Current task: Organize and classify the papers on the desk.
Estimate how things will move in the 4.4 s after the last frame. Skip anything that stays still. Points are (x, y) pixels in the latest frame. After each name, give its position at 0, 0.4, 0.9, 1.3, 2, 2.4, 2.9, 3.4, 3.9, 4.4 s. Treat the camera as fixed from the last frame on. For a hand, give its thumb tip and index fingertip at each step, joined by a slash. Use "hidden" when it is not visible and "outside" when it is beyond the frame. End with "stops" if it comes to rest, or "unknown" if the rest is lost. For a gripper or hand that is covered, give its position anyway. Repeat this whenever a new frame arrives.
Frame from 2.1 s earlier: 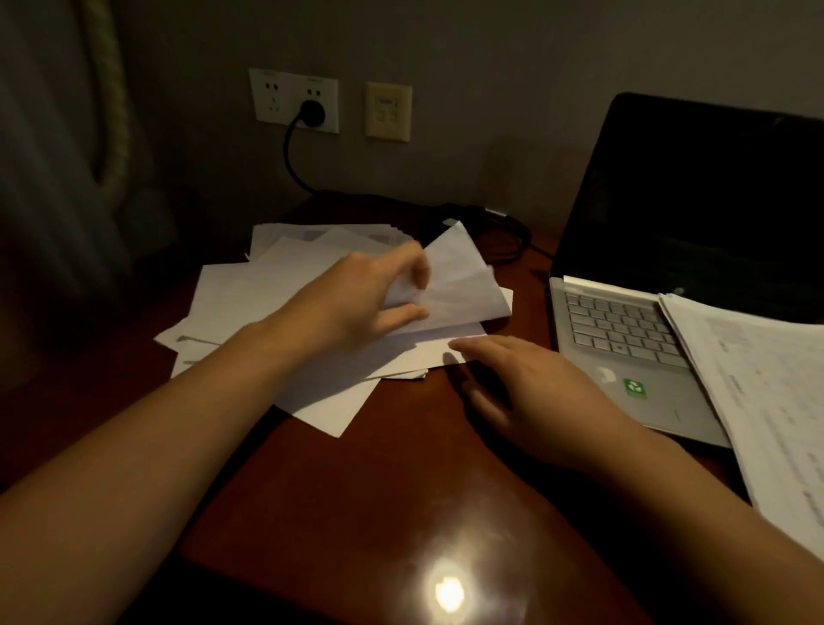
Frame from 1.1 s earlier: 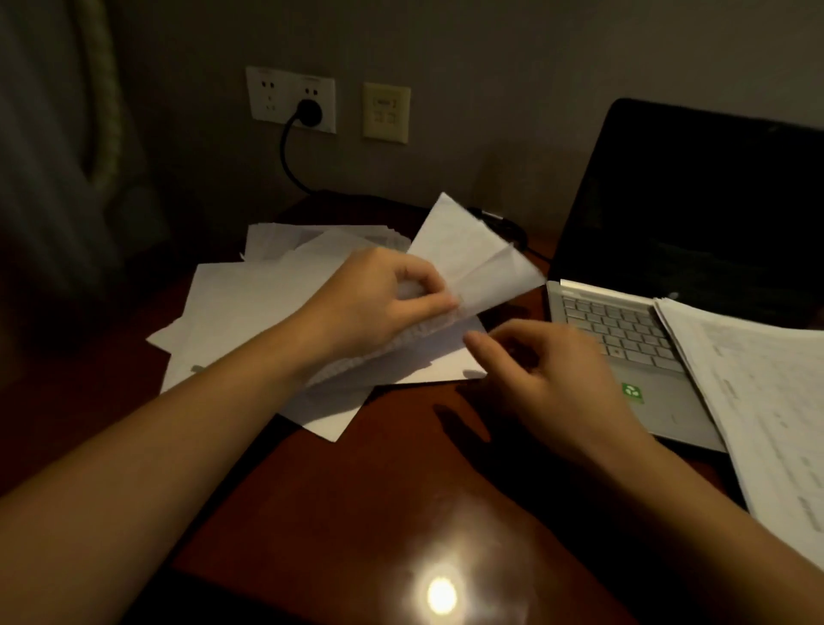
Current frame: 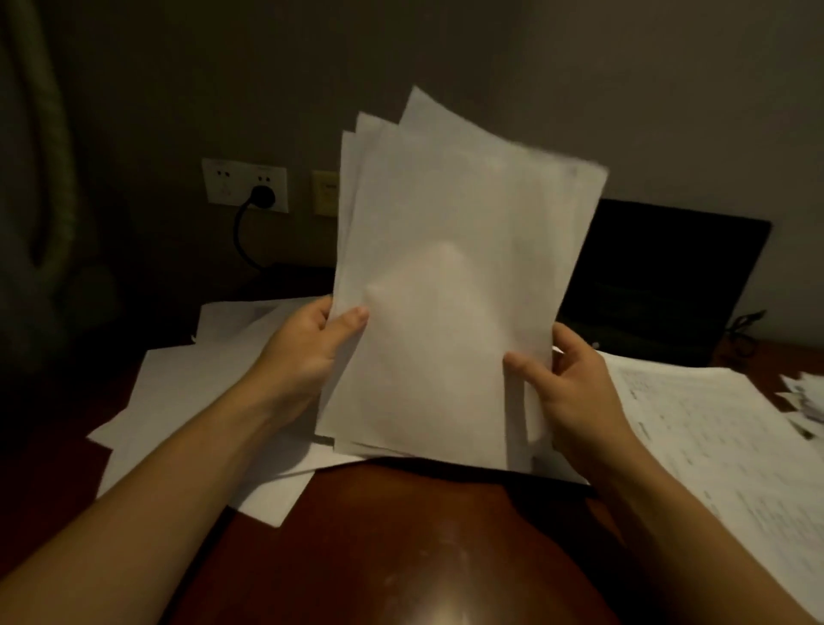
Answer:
bunch of white paper sheets: (451, 303) (454, 308) (454, 304) (464, 303) (459, 329) (465, 316) (464, 319) (475, 360) (678, 475) (668, 481)
left hand: (365, 305)/(376, 301) (372, 323)/(370, 275) (343, 292)/(361, 287) (341, 286)/(363, 293) (358, 291)/(331, 220) (368, 283)/(333, 213) (373, 290)/(313, 199) (381, 291)/(398, 261) (647, 411)/(619, 450) (659, 428)/(626, 453)
right hand: (509, 349)/(517, 323) (521, 337)/(535, 308) (521, 334)/(540, 298) (533, 326)/(566, 288) (520, 330)/(603, 254) (527, 327)/(643, 234) (533, 326)/(630, 242) (587, 311)/(601, 255) (817, 438)/(801, 403) (802, 443)/(800, 409)

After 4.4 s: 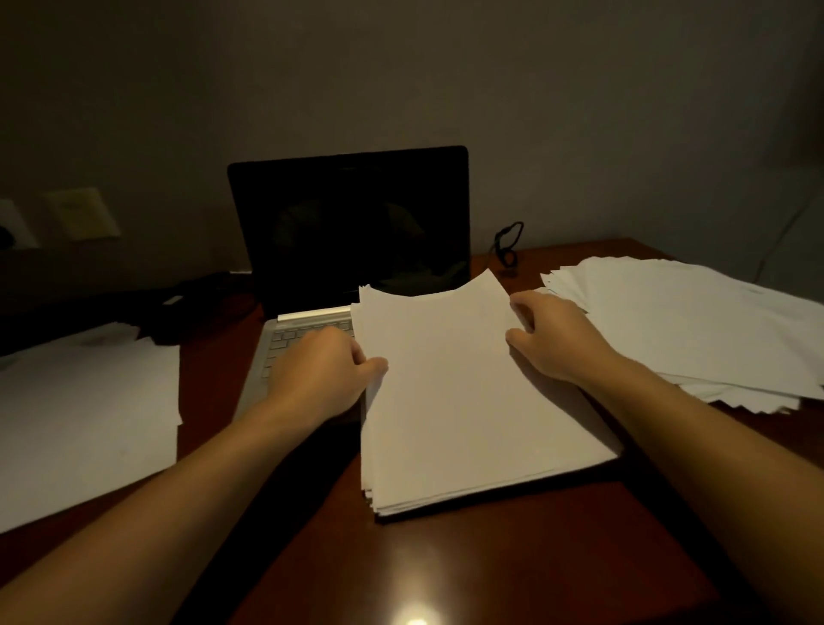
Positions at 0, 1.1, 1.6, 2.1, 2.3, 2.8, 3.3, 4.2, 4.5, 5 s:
bunch of white paper sheets: (463, 393) (463, 356) stops
bunch of white paper sheets: hidden outside (26, 453) outside outside outside outside outside outside outside
left hand: (385, 355)/(359, 388) (90, 407)/(75, 389) (90, 447)/(112, 398) (108, 476)/(148, 421) (99, 472)/(151, 411) (67, 427)/(98, 412) (51, 400)/(52, 355) (87, 447)/(118, 426) (44, 409)/(67, 403) (101, 460)/(130, 415)
right hand: (507, 329)/(510, 300) (188, 405)/(199, 404) (119, 443)/(126, 424) (134, 424)/(142, 411) (148, 417)/(153, 407) (151, 426)/(152, 410) (117, 466)/(105, 430) (109, 451)/(91, 382) (119, 422)/(121, 389) (107, 475)/(80, 423)

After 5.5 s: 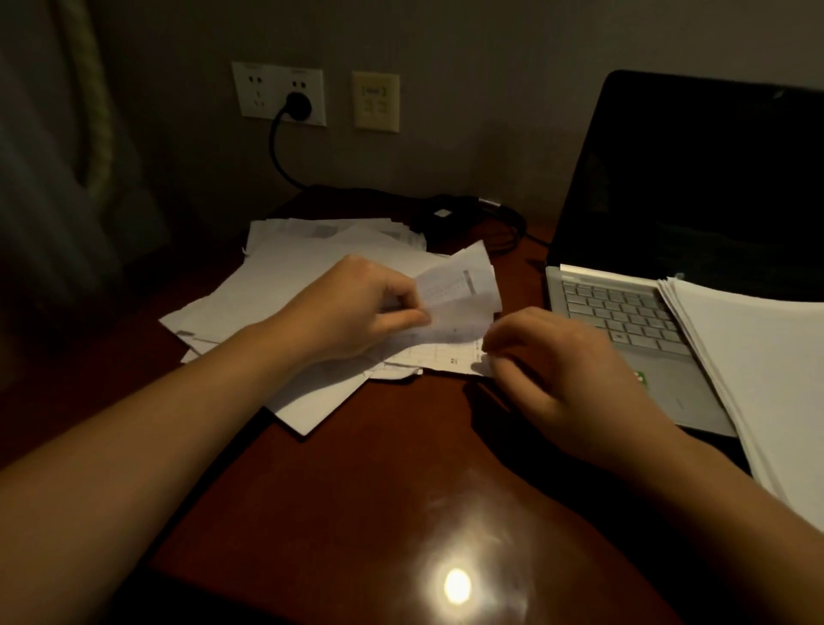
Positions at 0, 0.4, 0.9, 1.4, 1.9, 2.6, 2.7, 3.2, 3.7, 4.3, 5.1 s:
bunch of white paper sheets: (335, 286) (338, 288) (387, 317) (527, 307) (588, 228) (619, 222) (614, 229) (820, 365) outside (783, 389) (783, 389)
bunch of white and printed paper sheets: hidden hidden hidden (287, 309) (287, 309) (287, 309) (287, 309) (287, 309) (287, 309) (287, 309) (330, 326)
left hand: (426, 317)/(428, 315) (435, 359)/(444, 330) (494, 287)/(494, 295) (500, 247)/(514, 222) (478, 171)/(479, 168) (548, 224)/(541, 205) (553, 235)/(544, 225) (710, 275)/(670, 313) (772, 349)/(728, 365) (679, 333)/(638, 343) (420, 411)/(397, 349)
right hand: (490, 359)/(481, 351) (456, 389)/(470, 378) (482, 317)/(472, 335) (609, 291)/(619, 249) (734, 184)/(719, 182) (737, 236)/(738, 190) (724, 255)/(727, 209) outside outside outside (461, 380)/(439, 340)

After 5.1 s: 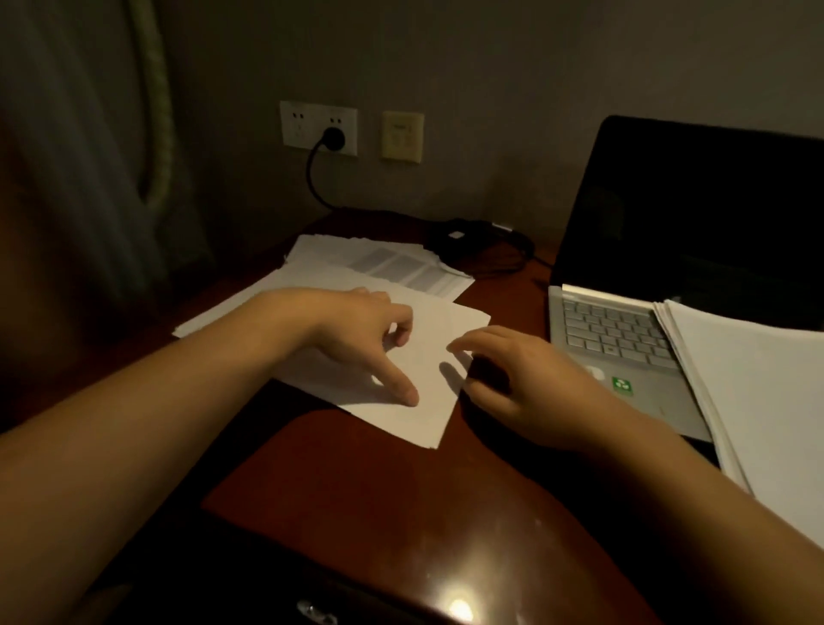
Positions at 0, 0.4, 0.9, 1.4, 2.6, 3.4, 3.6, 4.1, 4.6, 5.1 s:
bunch of white and printed paper sheets: (348, 335) (342, 335) (379, 318) (372, 300) (383, 305) (304, 298) (294, 309) (381, 303) (354, 311) (352, 311)
left hand: (421, 400)/(405, 348) (442, 335)/(443, 325) (461, 379)/(480, 343) (454, 328)/(459, 328) (460, 334)/(460, 339) (383, 284)/(408, 290) (376, 314)/(401, 309) (418, 372)/(430, 345) (446, 384)/(455, 341) (446, 340)/(436, 347)
right hand: (459, 375)/(442, 340) (458, 368)/(449, 348) (490, 346)/(478, 319) (518, 317)/(514, 301) (505, 311)/(524, 255) (373, 346)/(385, 334) (378, 344)/(373, 345) (420, 363)/(435, 383) (461, 372)/(464, 367) (505, 335)/(501, 327)

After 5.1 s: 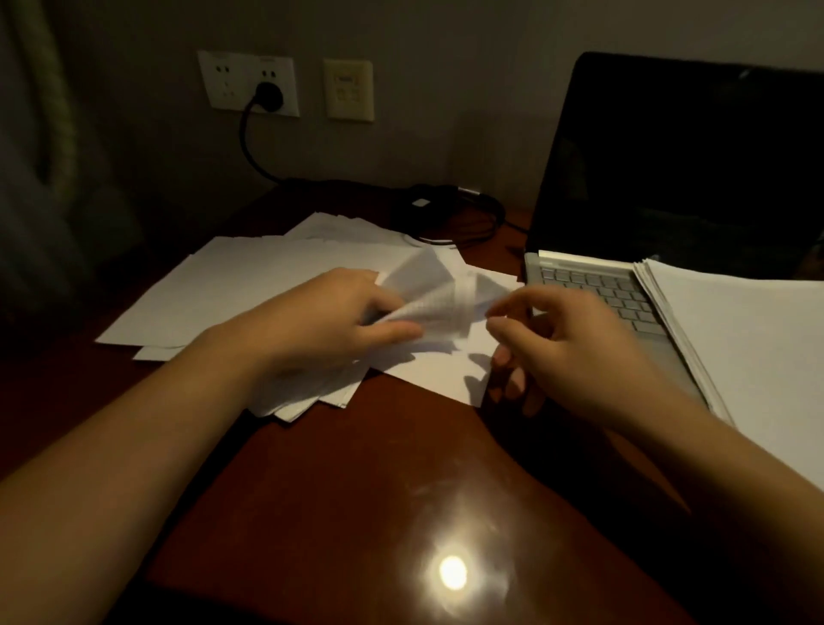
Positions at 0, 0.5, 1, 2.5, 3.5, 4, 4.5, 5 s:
bunch of white and printed paper sheets: (315, 296) (328, 294) (344, 295) (419, 305) (509, 231) (540, 222) (543, 197) (581, 275)
left hand: (422, 330)/(411, 336) (396, 333)/(427, 306) (411, 311)/(414, 291) (500, 344)/(533, 318) (422, 206)/(418, 188) (454, 180)/(448, 151) (443, 179)/(443, 134) (495, 209)/(520, 203)
right hand: (489, 319)/(483, 309) (466, 327)/(494, 261) (514, 296)/(498, 301) (551, 317)/(600, 218) (617, 233)/(620, 216) (675, 202)/(695, 169) (683, 184)/(720, 135) (735, 217)/(729, 195)

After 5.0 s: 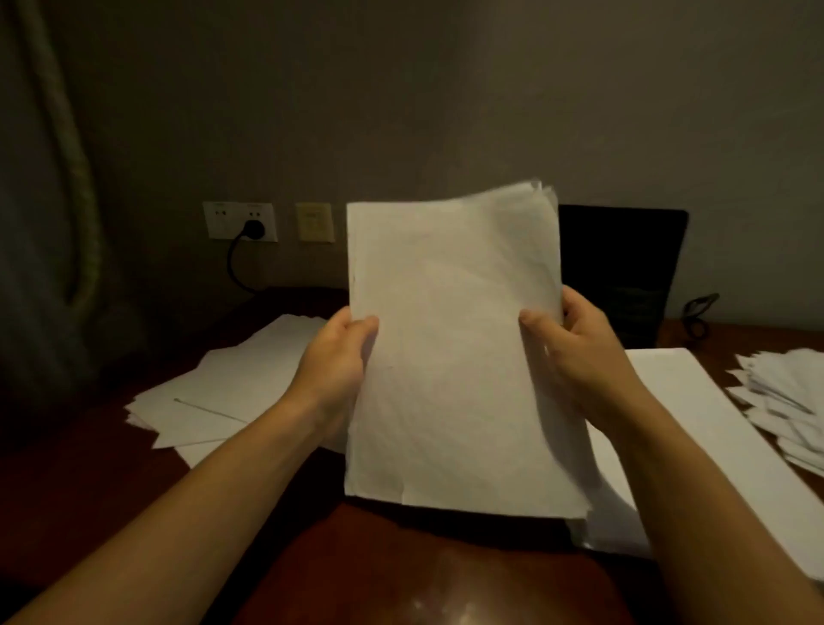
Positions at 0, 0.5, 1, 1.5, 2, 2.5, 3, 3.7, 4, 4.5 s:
bunch of white and printed paper sheets: (461, 354) (633, 449) (642, 444) (626, 414) stops
bunch of white paper sheets: (251, 374) (251, 374) (251, 374) (251, 374) (251, 374) (229, 375) (215, 377) (223, 376) (228, 371) (188, 377)
left hand: (371, 315)/(388, 309) (543, 418)/(541, 438) (557, 405)/(546, 421) (552, 389)/(533, 412) (367, 428)/(368, 393) (336, 405)/(334, 364) (329, 417)/(334, 369) (327, 405)/(345, 393) (318, 401)/(344, 379) (284, 375)/(296, 362)
right hand: (526, 312)/(519, 298) (721, 394)/(719, 391) (734, 397)/(742, 387) (662, 394)/(657, 389) (420, 378)/(418, 376) (358, 413)/(351, 370) (340, 419)/(333, 387) (365, 412)/(348, 351) (374, 391)/(372, 363) (324, 389)/(332, 373)

